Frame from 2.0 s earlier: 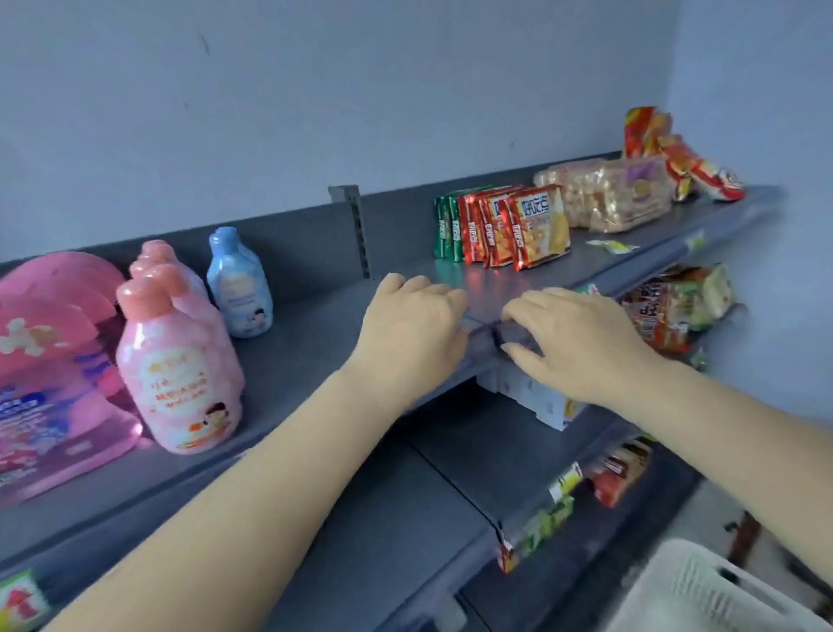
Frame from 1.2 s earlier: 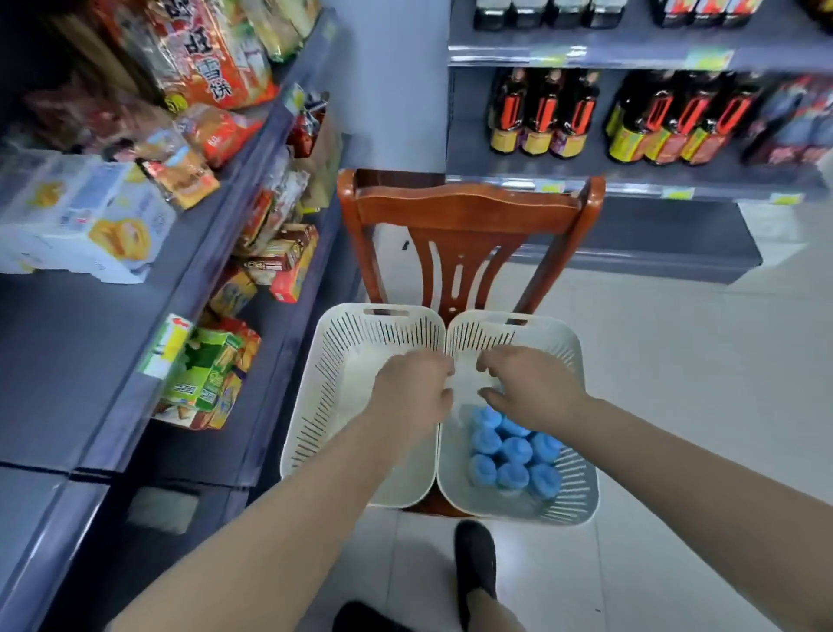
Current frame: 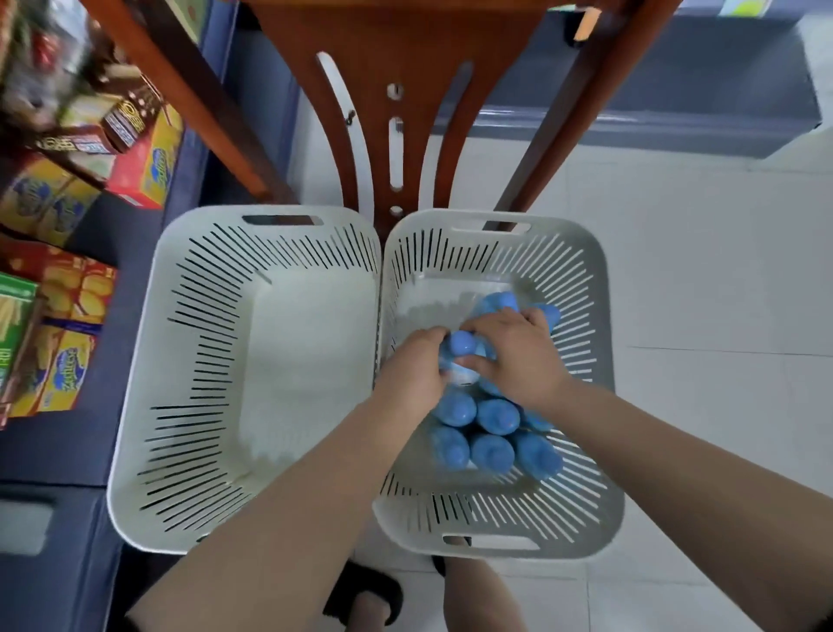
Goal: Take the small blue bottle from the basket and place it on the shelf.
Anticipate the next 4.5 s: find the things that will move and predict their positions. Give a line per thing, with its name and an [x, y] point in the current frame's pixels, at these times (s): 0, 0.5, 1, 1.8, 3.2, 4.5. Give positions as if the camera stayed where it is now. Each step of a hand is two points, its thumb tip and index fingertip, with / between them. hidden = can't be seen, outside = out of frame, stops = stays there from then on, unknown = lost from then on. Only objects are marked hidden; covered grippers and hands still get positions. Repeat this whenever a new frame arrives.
small blue bottle: [459, 356] [218, 151] hidden hidden hidden hidden
left hand: [447, 365]/[452, 338] [189, 148]/[195, 4] unknown
right hand: [451, 350]/[457, 336] outside unknown

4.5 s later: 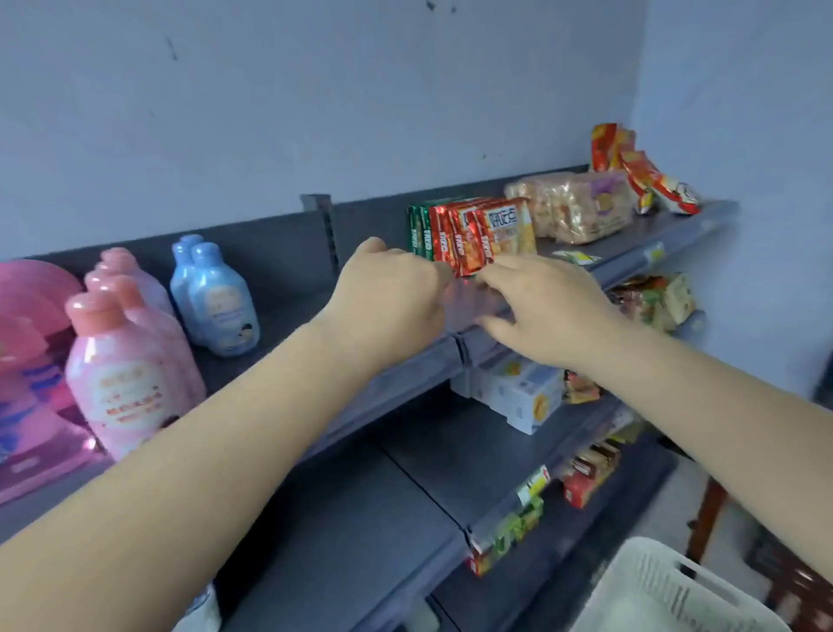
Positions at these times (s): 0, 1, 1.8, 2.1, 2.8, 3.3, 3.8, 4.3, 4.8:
small blue bottle: outside outside outside outside [799, 492] [503, 288] [281, 268] [234, 239] [230, 232]
left hand: [434, 292]/[432, 287] outside outside outside [758, 506]/[770, 467] [475, 306]/[481, 261] [262, 258]/[266, 225] [268, 219]/[230, 205] [224, 223]/[230, 198]
right hand: [472, 308]/[473, 277] outside outside outside [799, 455]/[789, 431] [496, 224]/[491, 213] [267, 205]/[263, 208] [193, 173]/[230, 182] [188, 159]/[184, 157]

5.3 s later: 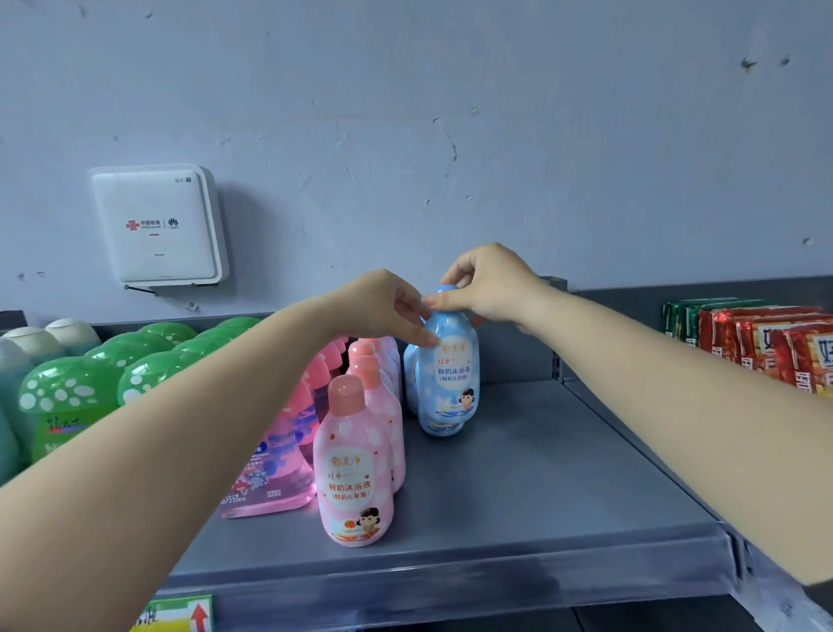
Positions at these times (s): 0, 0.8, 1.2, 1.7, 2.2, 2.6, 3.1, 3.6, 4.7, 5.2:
small blue bottle: [449, 365] [435, 406] [434, 405] [429, 410] stops
left hand: [439, 342]/[433, 327] [425, 376]/[419, 362] [426, 374]/[420, 364] [412, 317]/[412, 304] [633, 476]/[633, 463] outside unknown
right hand: [416, 303]/[438, 294] [406, 358]/[422, 342] [424, 368]/[424, 344] [450, 326]/[460, 298] [654, 491]/[661, 448] outside unknown

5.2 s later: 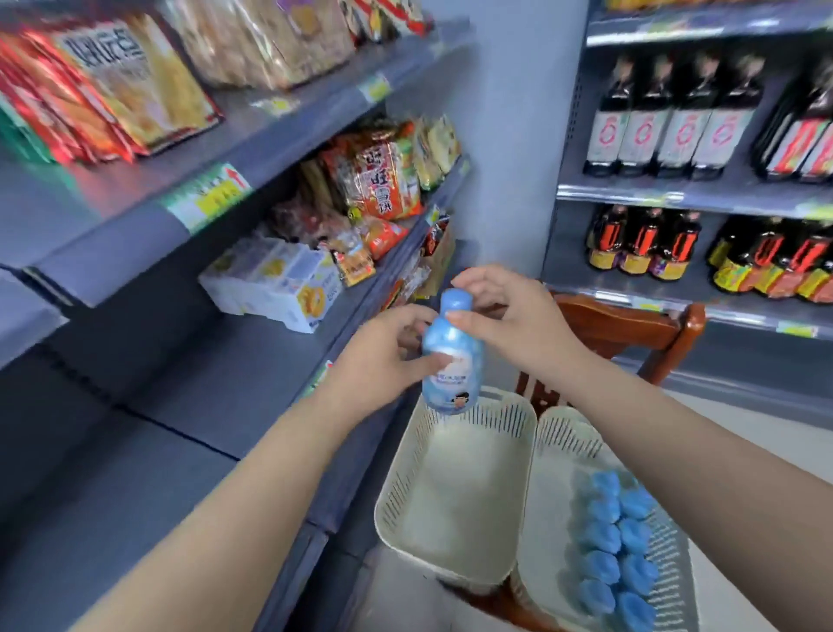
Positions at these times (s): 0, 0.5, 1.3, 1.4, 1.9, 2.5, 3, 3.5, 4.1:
small blue bottle: [452, 357] outside hidden hidden outside outside outside stops
left hand: [445, 363]/[449, 329] outside unknown
right hand: [447, 321]/[451, 292] outside unknown

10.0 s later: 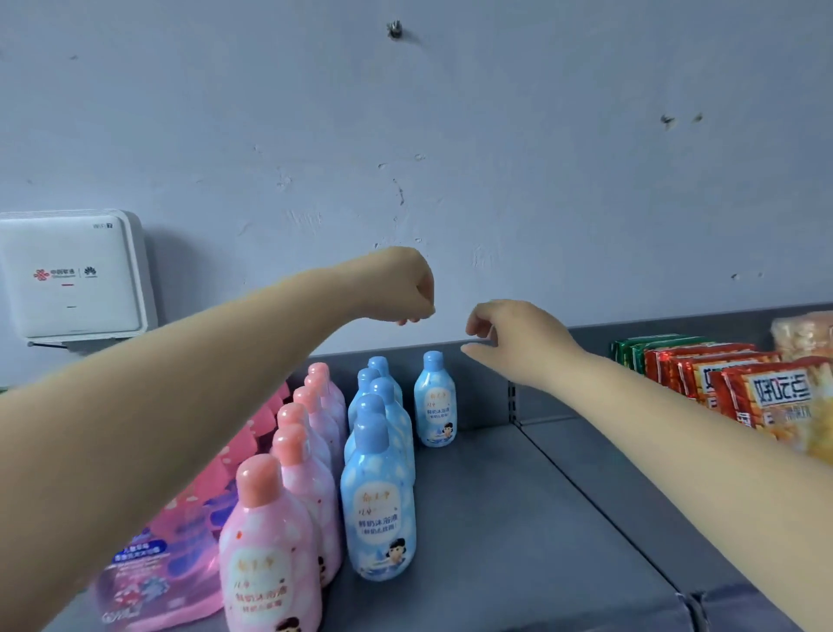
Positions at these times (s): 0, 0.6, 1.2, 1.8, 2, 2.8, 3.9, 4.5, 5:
small blue bottle: hidden hidden hidden hidden hidden hidden hidden [599, 596] [478, 412]
left hand: [423, 302]/[422, 314] [742, 610]/[712, 583] unknown
right hand: [460, 337]/[467, 328] outside/[806, 610] unknown

